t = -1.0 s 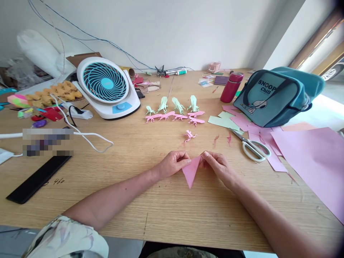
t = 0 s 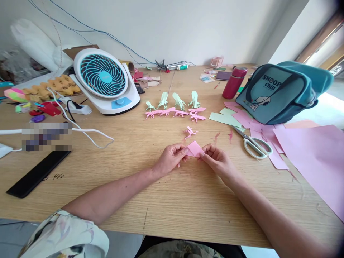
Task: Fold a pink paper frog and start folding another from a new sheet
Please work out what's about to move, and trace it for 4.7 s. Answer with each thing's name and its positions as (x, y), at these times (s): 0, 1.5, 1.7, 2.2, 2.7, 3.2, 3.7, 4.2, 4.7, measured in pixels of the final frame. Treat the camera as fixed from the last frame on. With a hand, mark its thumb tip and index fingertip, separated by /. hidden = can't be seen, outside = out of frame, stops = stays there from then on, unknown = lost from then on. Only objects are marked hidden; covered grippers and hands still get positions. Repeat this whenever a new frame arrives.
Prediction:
folded pink paper: (194, 150) (195, 172) (193, 173) (201, 182) (202, 180) stops
left hand: (191, 150)/(189, 156) (186, 161)/(191, 161) (184, 163)/(188, 164) (194, 173)/(194, 176) (196, 181)/(194, 176) (199, 183)/(196, 175) (197, 182)/(194, 177) (197, 178)/(194, 177) (196, 176)/(193, 177)
right hand: (199, 153)/(201, 154) (198, 162)/(199, 164) (196, 168)/(195, 167) (199, 172)/(198, 174) (202, 173)/(199, 173) (205, 175)/(201, 177) (205, 175)/(202, 178) (207, 170)/(209, 173) (201, 172)/(209, 174)

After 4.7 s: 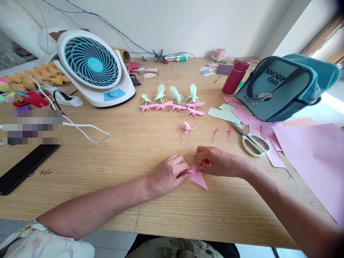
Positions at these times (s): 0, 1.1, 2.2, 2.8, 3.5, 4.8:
folded pink paper: (197, 177) (195, 176) (194, 177) (193, 177) (193, 178) (189, 175)
left hand: (192, 174)/(189, 175) (183, 173)/(182, 174) (181, 170)/(179, 171) (181, 169)/(179, 171) (176, 185)/(185, 176) (180, 191)/(184, 176)
right hand: (197, 170)/(205, 172) (197, 170)/(202, 173) (194, 169)/(197, 173) (193, 168)/(198, 173) (194, 169)/(199, 176) (194, 173)/(194, 176)

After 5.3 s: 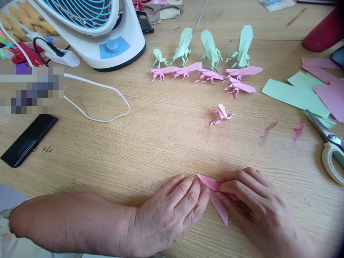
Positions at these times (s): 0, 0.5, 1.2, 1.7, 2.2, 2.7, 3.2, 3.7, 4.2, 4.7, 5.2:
folded pink paper: (215, 193) (216, 194) (217, 195) (217, 195) (217, 194) (217, 196) (217, 196) (218, 197) (224, 197) (223, 196) (222, 196)
left hand: (196, 209)/(208, 191) (199, 177)/(199, 178) (202, 176)/(199, 176) (200, 173)/(198, 175) (199, 173)/(197, 174) (198, 170)/(197, 172) (196, 185)/(205, 181) (197, 193)/(209, 186) (199, 202)/(212, 191) (198, 201)/(212, 191) (198, 199)/(212, 191)
right hand: (222, 192)/(221, 198) (222, 192)/(221, 197) (222, 189)/(222, 195) (223, 186)/(227, 195) (223, 186)/(224, 191) (225, 188)/(211, 181) (224, 187)/(211, 181) (224, 187)/(213, 185) (238, 191)/(237, 191) (241, 196)/(235, 196) (238, 188)/(242, 198)

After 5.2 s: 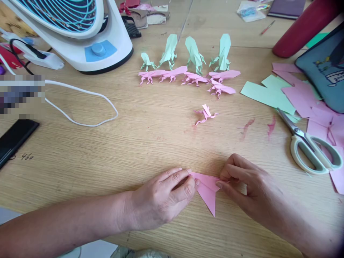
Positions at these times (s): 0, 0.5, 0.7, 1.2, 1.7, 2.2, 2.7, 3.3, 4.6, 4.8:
folded pink paper: (207, 189) (208, 189) (208, 188) (210, 188) (209, 186) (207, 186) (207, 187) (209, 188) (232, 176) (228, 175)
left hand: (186, 194)/(199, 185) (185, 195)/(199, 184) (185, 194)/(198, 184) (186, 195)/(201, 184) (188, 195)/(202, 184) (186, 196)/(200, 184) (184, 195)/(199, 183) (191, 184)/(190, 180) (239, 177)/(220, 176) (234, 176)/(214, 174)
right hand: (222, 181)/(226, 190) (220, 178)/(225, 188) (220, 177)/(226, 187) (224, 178)/(230, 182) (230, 212)/(208, 195) (225, 208)/(204, 189) (234, 214)/(212, 194) (233, 214)/(216, 198) (239, 182)/(237, 180) (233, 179)/(231, 177)

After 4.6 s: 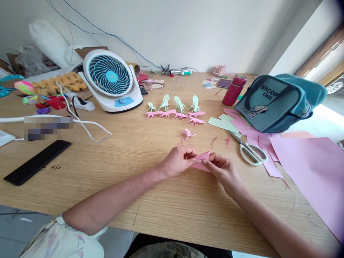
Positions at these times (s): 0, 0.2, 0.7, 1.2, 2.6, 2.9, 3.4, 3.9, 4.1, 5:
folded pink paper: (202, 161) (200, 163) (201, 162) (202, 166) (201, 167) (200, 166) (197, 167) stops
left hand: (204, 160)/(197, 165) (203, 162)/(194, 166) (207, 163)/(197, 169) (203, 167)/(192, 171) (201, 164)/(194, 168) (201, 162)/(195, 166) (199, 156)/(196, 158) (196, 151)/(194, 156) (196, 148)/(194, 156) (197, 153)/(188, 156)
right hand: (203, 160)/(206, 165) (201, 161)/(203, 166) (202, 162)/(204, 166) (203, 161)/(205, 166) (204, 160)/(207, 170) (201, 164)/(206, 170) (201, 165)/(210, 174) (202, 165)/(208, 174) (203, 165)/(209, 174) (208, 170)/(216, 177)

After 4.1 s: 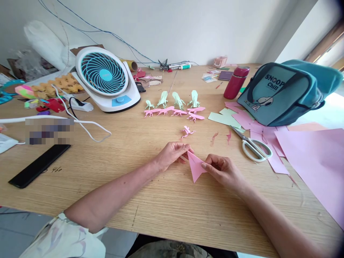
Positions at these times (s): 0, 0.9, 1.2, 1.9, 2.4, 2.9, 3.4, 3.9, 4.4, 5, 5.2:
folded pink paper: (196, 165) (196, 164) (195, 168) (196, 165) (195, 163) (193, 168) (196, 171) (194, 168) (196, 168) (196, 173) (196, 175)
left hand: (194, 147)/(193, 154) (195, 152)/(187, 155) (197, 155)/(190, 159) (188, 140)/(188, 148) (194, 153)/(188, 157) (190, 156)/(187, 164) (191, 183)/(193, 175) (193, 185)/(193, 175) (193, 197)/(193, 174) (194, 200)/(196, 176) (195, 199)/(198, 173)
right hand: (202, 163)/(209, 173) (207, 169)/(217, 176) (205, 165)/(211, 174) (206, 166)/(212, 174) (205, 164)/(212, 173) (210, 162)/(206, 164) (214, 159)/(209, 161) (212, 161)/(209, 164) (224, 169)/(222, 172) (201, 165)/(195, 166) (200, 164)/(203, 171)

